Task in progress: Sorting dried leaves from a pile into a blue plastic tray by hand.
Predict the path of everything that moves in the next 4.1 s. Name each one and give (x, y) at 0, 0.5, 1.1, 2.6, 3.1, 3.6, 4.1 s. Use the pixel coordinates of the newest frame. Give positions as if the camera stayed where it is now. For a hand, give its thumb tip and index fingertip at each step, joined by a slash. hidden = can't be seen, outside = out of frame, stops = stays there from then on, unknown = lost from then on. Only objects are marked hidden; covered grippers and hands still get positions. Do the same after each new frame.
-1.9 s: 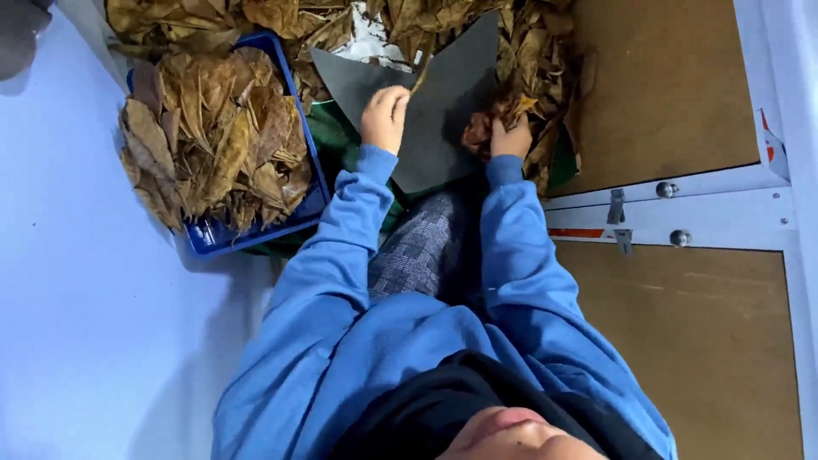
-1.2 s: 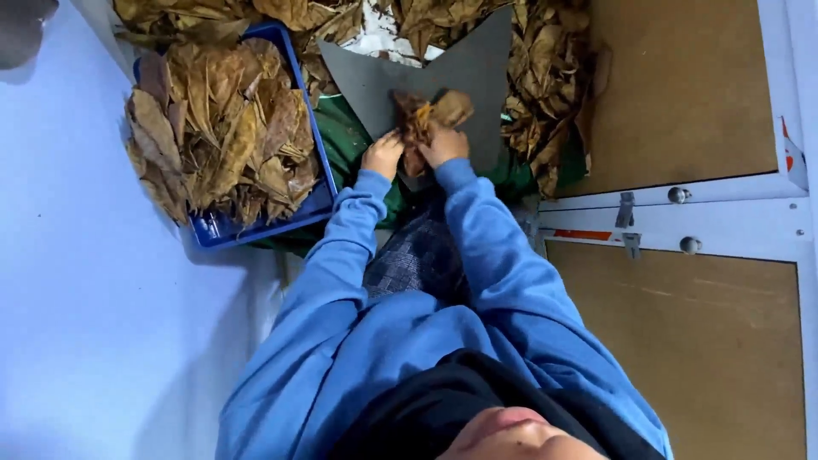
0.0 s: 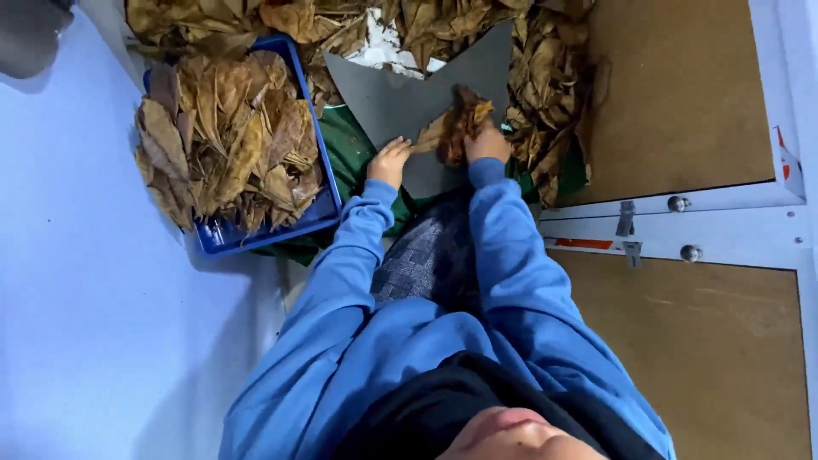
crumpled brown-orange rag: (467, 123) (422, 130) (442, 103) (470, 112) (437, 124) (458, 104) (466, 121)
tan dried leaf: (436, 132) (450, 121) hidden (437, 123) (455, 117) (446, 123) (437, 129)
right hand: (466, 137)/(484, 128) (428, 147)/(438, 141) (444, 126)/(454, 110) (470, 121)/(491, 111) (436, 139)/(450, 139) (457, 122)/(475, 99) (465, 138)/(481, 133)

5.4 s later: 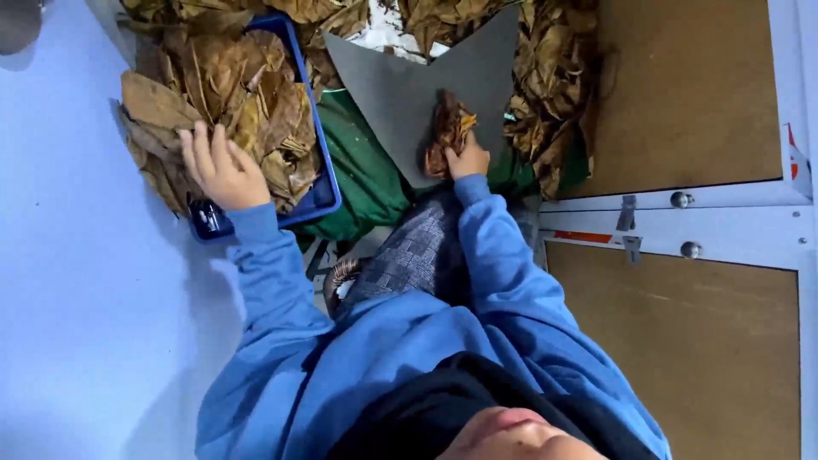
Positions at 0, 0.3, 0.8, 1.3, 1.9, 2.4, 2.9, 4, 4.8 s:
crumpled brown-orange rag: (447, 130) (446, 131) (449, 135) (451, 134) (477, 118) (448, 121) (405, 133) (453, 123) (456, 121)
brown dried leaf with stem: hidden hidden hidden (427, 45) (434, 139) (423, 137) (447, 130) (424, 132) (425, 131)
left hand: (227, 137)/(220, 122) (364, 107)/(367, 87) (434, 59)/(412, 58) (413, 24)/(407, 29) (399, 142)/(399, 141) (398, 141)/(393, 144) (391, 141)/(390, 140) (397, 141)/(392, 143) (398, 141)/(392, 143)
right hand: (447, 147)/(470, 131) (448, 150)/(467, 129) (448, 155)/(466, 134) (451, 154)/(469, 133) (474, 129)/(493, 115) (448, 140)/(464, 129) (413, 151)/(421, 139) (452, 141)/(469, 133) (456, 140)/(473, 132)

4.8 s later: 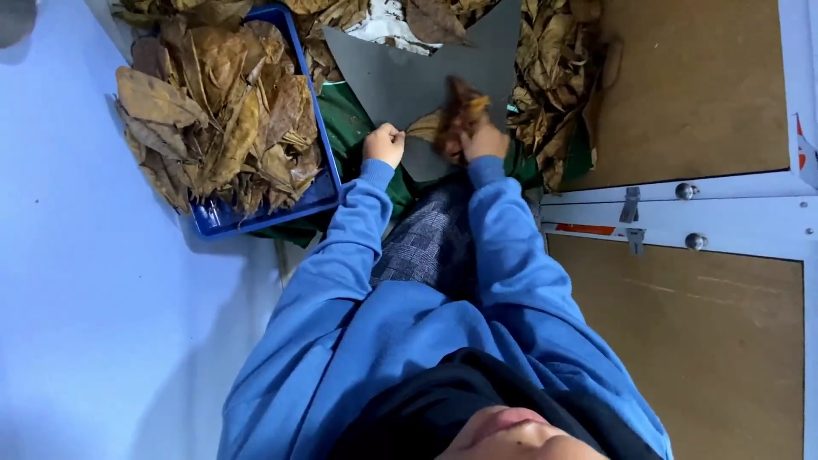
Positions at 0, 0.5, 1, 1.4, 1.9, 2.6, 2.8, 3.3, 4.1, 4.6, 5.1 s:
crumpled brown-orange rag: (461, 115) (411, 127) (475, 112) (413, 125) (478, 110) (466, 112) (475, 105) (449, 115) (454, 101) (474, 109) (416, 120)
brown dried leaf with stem: (431, 125) (450, 120) (437, 124) (451, 117) (439, 123) (435, 123) (434, 123) (424, 125) (433, 120) (438, 116) (451, 110)
left hand: (403, 136)/(397, 138) (398, 140)/(395, 137) (403, 135)/(399, 139) (398, 141)/(398, 136) (406, 133)/(400, 136) (405, 132)/(400, 135) (405, 133)/(401, 135) (406, 131)/(402, 135) (402, 127)/(407, 123) stops
right hand: (462, 134)/(479, 126) (416, 145)/(425, 121) (476, 126)/(494, 115) (417, 142)/(429, 118) (475, 119)/(498, 105) (465, 130)/(481, 125) (474, 110)/(491, 103) (451, 130)/(467, 125) (456, 118)/(468, 96) (475, 124)/(494, 112) (423, 135)/(432, 115)

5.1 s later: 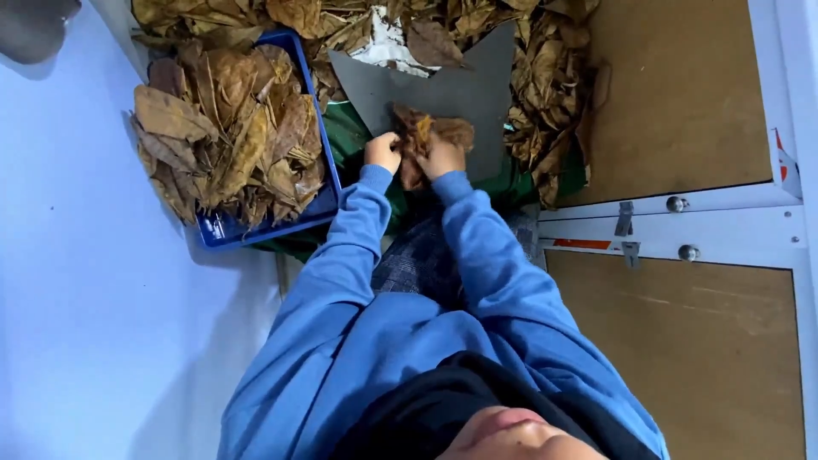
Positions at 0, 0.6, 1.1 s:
crumpled brown-orange rag: (414, 142) (453, 117) (458, 130)
brown dried leaf with stem: (447, 133) (421, 143) (429, 135)
right hand: (420, 156)/(429, 138) (454, 130)/(475, 109) (461, 148)/(476, 134)

